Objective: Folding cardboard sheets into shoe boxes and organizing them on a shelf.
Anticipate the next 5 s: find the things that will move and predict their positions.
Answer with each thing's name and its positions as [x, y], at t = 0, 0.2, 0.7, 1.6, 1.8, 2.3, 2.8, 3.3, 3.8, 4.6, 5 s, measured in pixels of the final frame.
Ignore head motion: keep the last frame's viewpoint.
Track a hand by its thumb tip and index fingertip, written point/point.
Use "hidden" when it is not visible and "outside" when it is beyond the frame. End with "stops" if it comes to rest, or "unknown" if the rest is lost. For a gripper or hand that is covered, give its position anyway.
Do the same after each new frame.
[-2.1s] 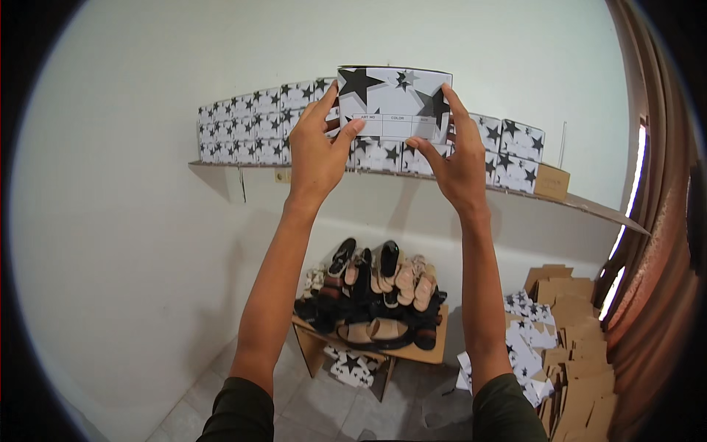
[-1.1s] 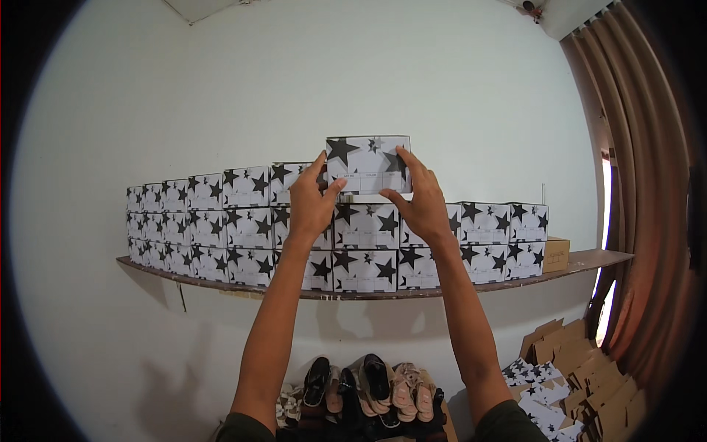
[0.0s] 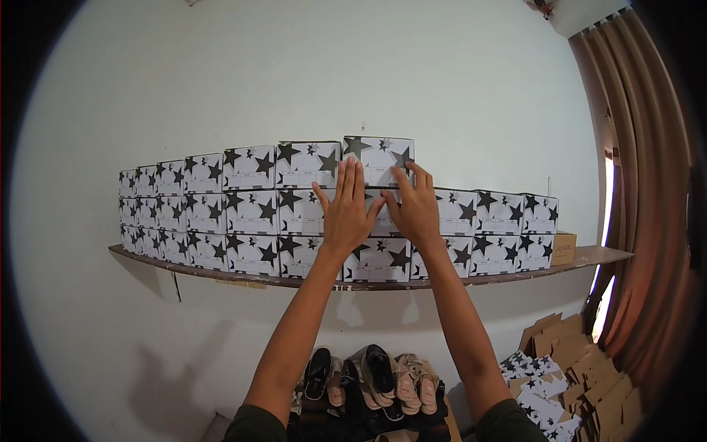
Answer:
star-patterned foldable cardboard shoe box: [541, 413] [541, 413] [541, 413] [541, 413] [541, 413] [539, 424] [523, 427] [522, 427] [552, 397] [603, 374] [628, 393]
left hand: [380, 195]/[357, 164] [382, 198]/[354, 165] [385, 210]/[352, 174] [446, 405]/[451, 389] [479, 429]/[481, 416] outside/[511, 441] outside outside [562, 401]/[565, 395] [593, 337]/[592, 338] [619, 356]/[620, 361]
right hand: [387, 192]/[397, 169] [387, 196]/[395, 174] [386, 205]/[398, 175] [492, 420]/[512, 397] outside/[542, 430] outside outside outside [582, 406]/[577, 406] [596, 414]/[610, 409] unknown

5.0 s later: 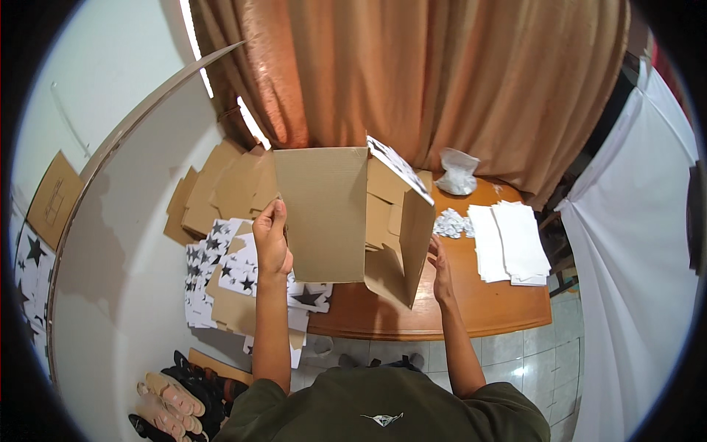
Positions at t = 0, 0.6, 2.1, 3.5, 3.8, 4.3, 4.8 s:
star-patterned foldable cardboard shoe box: [356, 219] [478, 233] [473, 225] [470, 250] [461, 252] [453, 259] [452, 264]
left hand: [279, 202]/[291, 203] [405, 208]/[402, 201] [435, 243]/[435, 233] [399, 255]/[393, 252] [407, 254]/[404, 236] [414, 277]/[412, 258] [424, 287]/[417, 267]
right hand: [439, 254]/[428, 235] [524, 255]/[517, 252] [517, 211]/[507, 219] [532, 243]/[521, 236] [508, 241]/[502, 243] [478, 261]/[480, 247] [478, 267]/[478, 257]

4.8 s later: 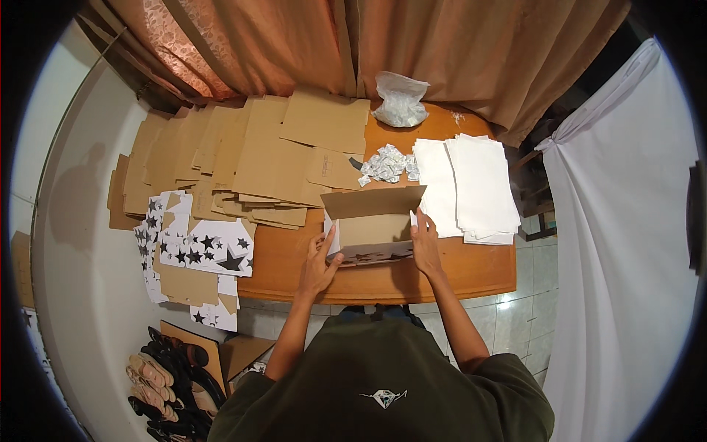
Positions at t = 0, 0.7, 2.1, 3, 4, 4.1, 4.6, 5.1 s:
left hand: [341, 253]/[332, 228] [339, 264]/[338, 242] [329, 213]/[320, 202] [367, 255]/[369, 235] [362, 256]/[364, 226] [364, 257]/[365, 221] [368, 256]/[369, 214] [365, 255]/[376, 221]
right hand: [413, 227]/[419, 211] [403, 253]/[412, 230] [396, 241]/[408, 223] [409, 222]/[416, 202] [372, 236]/[370, 216] [373, 235]/[372, 214] [424, 224]/[430, 203] [421, 224]/[430, 202]

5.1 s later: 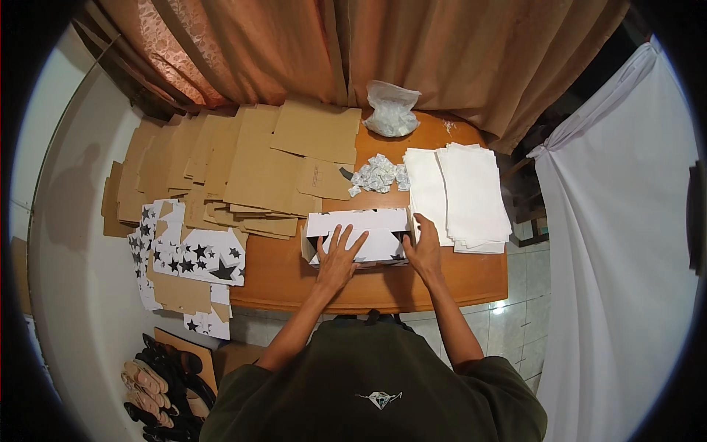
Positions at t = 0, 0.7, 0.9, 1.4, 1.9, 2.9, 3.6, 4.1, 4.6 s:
left hand: [355, 266]/[365, 232] [359, 263]/[361, 237] [359, 263]/[361, 239] [365, 268]/[370, 237] [367, 269]/[370, 237] [296, 248]/[297, 236] [341, 271]/[339, 247] [342, 269]/[342, 249] [342, 264]/[342, 246]
right hand: [411, 235]/[419, 213] [413, 234]/[417, 211] [412, 235]/[416, 213] [394, 257]/[389, 232] [387, 265]/[388, 239] [385, 269]/[389, 238] [351, 244]/[351, 224] [349, 238]/[343, 229] [350, 250]/[347, 235]

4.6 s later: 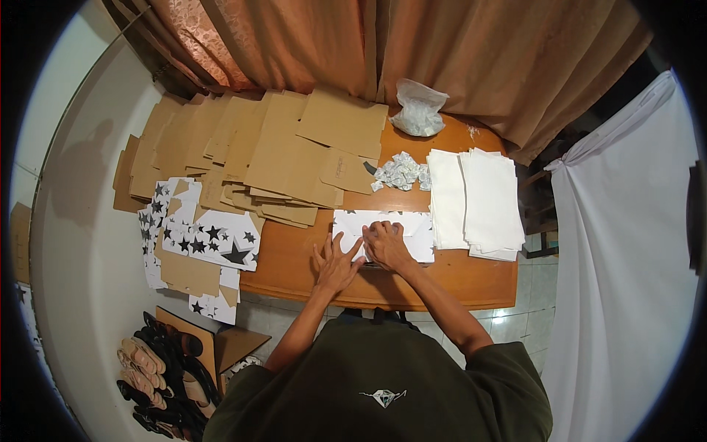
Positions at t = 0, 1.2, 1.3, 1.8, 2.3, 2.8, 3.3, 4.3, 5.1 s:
star-patterned foldable cardboard shoe box: [382, 236] [388, 190] [385, 194] [374, 230] [371, 234] [378, 221] [379, 225] [387, 233] [378, 227]
left hand: [358, 258]/[360, 240] [334, 226]/[320, 207] [336, 229]/[322, 210] [340, 256]/[324, 238] [349, 248]/[323, 248] [366, 238]/[354, 213] [361, 276]/[341, 245] [331, 244]/[327, 233] [321, 242]/[320, 222]
right hand: [368, 244]/[365, 229] [447, 212]/[445, 206] [443, 217]/[442, 210] [418, 248]/[421, 244] [426, 218]/[426, 205] [405, 261]/[410, 251] [413, 224]/[417, 220] [431, 252]/[442, 243] [429, 249]/[437, 232]

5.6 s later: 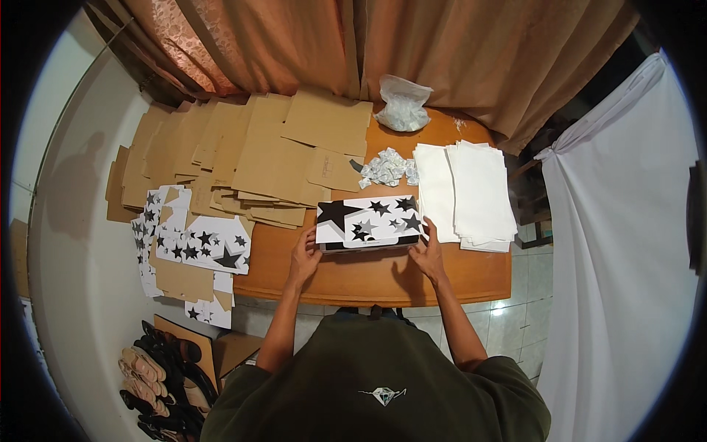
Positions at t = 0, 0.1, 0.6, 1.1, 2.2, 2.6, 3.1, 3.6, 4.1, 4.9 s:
left hand: [318, 251]/[314, 227] [323, 251]/[315, 227] [326, 241]/[322, 233] [331, 247]/[322, 232] [328, 241]/[323, 227] [321, 210]/[315, 204] [325, 199]/[309, 185] [339, 248]/[343, 231] [348, 247]/[348, 233] [354, 249]/[356, 241]
right hand: [410, 245]/[423, 219] [408, 243]/[424, 217] [396, 244]/[410, 226] [396, 241]/[413, 226] [414, 239]/[422, 224] [408, 240]/[415, 221] [405, 238]/[407, 215] [405, 242]/[410, 229] [386, 250]/[393, 228] [378, 252]/[377, 237]

